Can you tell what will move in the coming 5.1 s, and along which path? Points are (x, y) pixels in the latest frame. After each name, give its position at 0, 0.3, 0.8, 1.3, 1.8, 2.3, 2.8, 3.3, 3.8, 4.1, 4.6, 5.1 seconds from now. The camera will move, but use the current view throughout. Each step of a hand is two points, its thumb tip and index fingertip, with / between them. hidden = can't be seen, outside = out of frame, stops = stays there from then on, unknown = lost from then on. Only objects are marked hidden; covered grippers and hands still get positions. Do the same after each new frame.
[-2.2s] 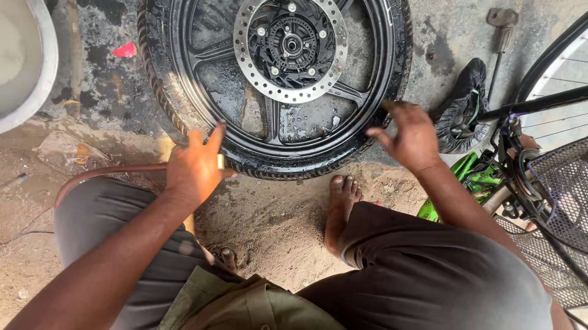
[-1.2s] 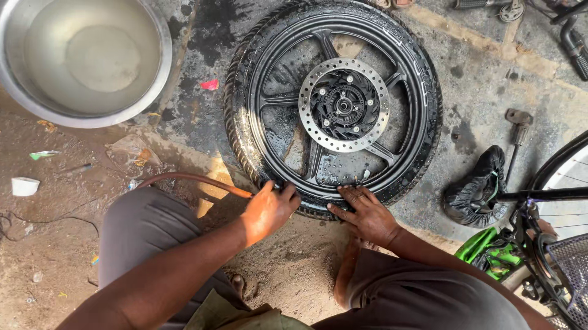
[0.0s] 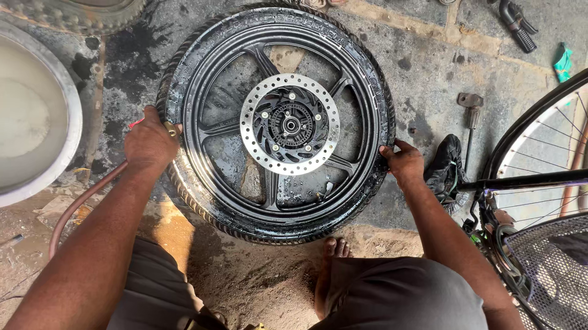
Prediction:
reddish air hose with brass nozzle: (81, 200) (58, 194) (147, 220) (182, 214) (183, 214) (183, 211) (184, 212) (187, 216) (192, 212) (190, 213) (178, 213) (115, 250)
left hand: (178, 128)/(151, 115) (182, 144)/(156, 126) (273, 206)/(280, 196) (303, 193)/(301, 193) (301, 199)/(299, 197) (301, 199)/(299, 196) (300, 198)/(298, 192) (302, 195)/(306, 176) (305, 198)/(306, 185) (304, 198)/(305, 185) (293, 194)/(294, 182) (218, 248)/(228, 227)
right hand: (382, 146)/(394, 139) (377, 164)/(390, 148) (326, 242)/(329, 190) (325, 244)/(328, 197) (325, 243)/(327, 194) (326, 244)/(318, 200) (329, 228)/(319, 200) (327, 223)/(321, 203) (327, 222)/(320, 205) (326, 222)/(320, 206) (325, 224)/(317, 206) (325, 242)/(311, 224)

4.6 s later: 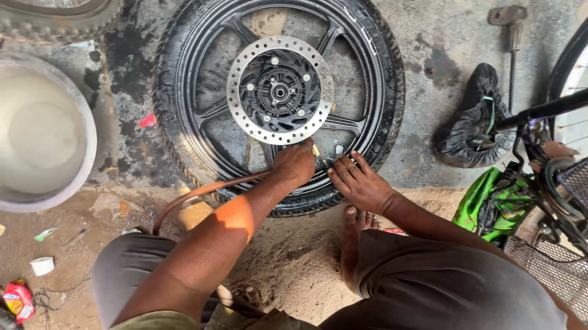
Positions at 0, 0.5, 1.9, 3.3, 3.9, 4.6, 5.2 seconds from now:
black motorcycle wheel with tyre and brake disc: (280, 92) (280, 92) (280, 101) (278, 74) (246, 98) (244, 90) (244, 90)
reddish air hose with brass nozzle: (198, 192) (146, 227) (98, 235) (122, 215) (90, 226) (103, 155) (83, 140)
left hand: (303, 160)/(304, 149) (236, 219)/(243, 199) (190, 194)/(200, 173) (216, 192)/(224, 157) (189, 187)/(189, 161) (253, 149)/(262, 142) (252, 156)/(262, 146)
right hand: (341, 185)/(330, 168) (345, 204)/(326, 186) (398, 119)/(413, 112) (368, 112)/(390, 110) (397, 105)/(415, 73) (257, 206)/(264, 165) (258, 207)/(265, 165)

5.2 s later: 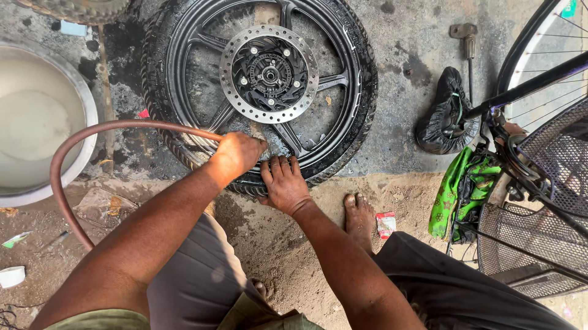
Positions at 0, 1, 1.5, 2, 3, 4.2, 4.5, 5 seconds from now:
reddish air hose with brass nozzle: (87, 132) (146, 138) (58, 172) (35, 164) (53, 184) (61, 172) (64, 175) (66, 178)
left hand: (253, 151)/(262, 143) (227, 146)/(232, 138) (220, 181)/(227, 150) (214, 182)/(218, 144) (220, 191)/(224, 155) (216, 187)/(221, 151) (216, 189)/(220, 151) (217, 189)/(225, 152)
right hand: (260, 201)/(267, 159) (261, 201)/(268, 159) (264, 154)/(275, 124) outside (550, 58)/(579, 23) (547, 51)/(573, 25) (534, 49)/(562, 18) (367, 89)/(375, 111)

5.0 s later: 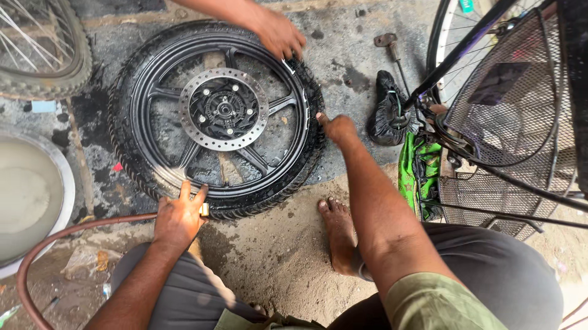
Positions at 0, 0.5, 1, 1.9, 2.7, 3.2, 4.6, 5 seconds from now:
black motorcycle wheel with tyre and brake disc: (224, 109) (222, 110) (195, 99) (8, 69) outside (101, 135) (125, 128) (155, 108)
reddish air hose with brass nozzle: (62, 234) (46, 243) outside outside outside outside outside outside
left hand: (202, 221)/(205, 186) (200, 226)/(200, 184) (168, 243)/(153, 191) outside outside outside outside outside
right hand: (317, 112)/(330, 129) (315, 120)/(313, 127) (288, 71)/(326, 68) (102, 1)/outside (118, 20)/outside (233, 30)/outside (324, 78)/outside (340, 39)/outside

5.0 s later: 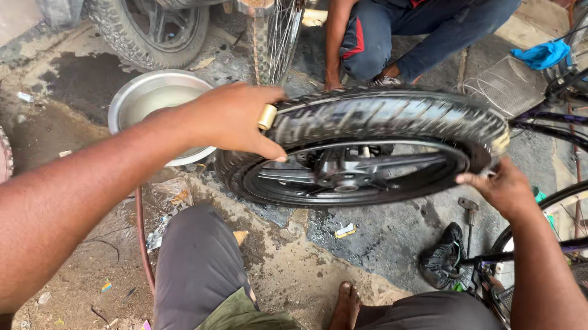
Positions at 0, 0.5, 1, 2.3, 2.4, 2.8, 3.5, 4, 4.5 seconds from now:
black motorcycle wheel with tyre and brake disc: (354, 154) (336, 144) (311, 171) (355, 160) (351, 152) (335, 157) (358, 158) (373, 142) (330, 140)
reddish air hose with brass nozzle: (141, 238) (209, 194) (198, 214) (190, 295) (175, 305) (262, 297) stops
left hand: (277, 159)/(277, 107) (240, 150)/(241, 109) (205, 192)/(203, 148) outside/(292, 319) (310, 323)/(312, 319) (279, 274)/(275, 257) (264, 146)/(236, 89) (258, 152)/(246, 113) (290, 120)/(282, 70)
right hand: (454, 182)/(482, 152) (495, 135)/(498, 119) (444, 178)/(422, 169) (531, 171)/(511, 180) (520, 162)/(504, 169) (509, 148)/(489, 144) (541, 187)/(521, 177) (522, 89)/(512, 120) (481, 142)/(473, 142)

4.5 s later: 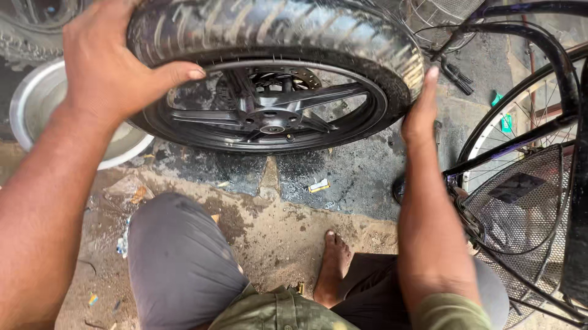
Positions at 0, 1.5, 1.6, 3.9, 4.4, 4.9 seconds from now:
black motorcycle wheel with tyre and brake disc: (271, 90) (294, 92) (294, 96) (302, 112) (302, 113) (303, 99)
right hand: (445, 56)/(435, 56) (477, 73)/(450, 59) (483, 90)/(456, 73) unknown

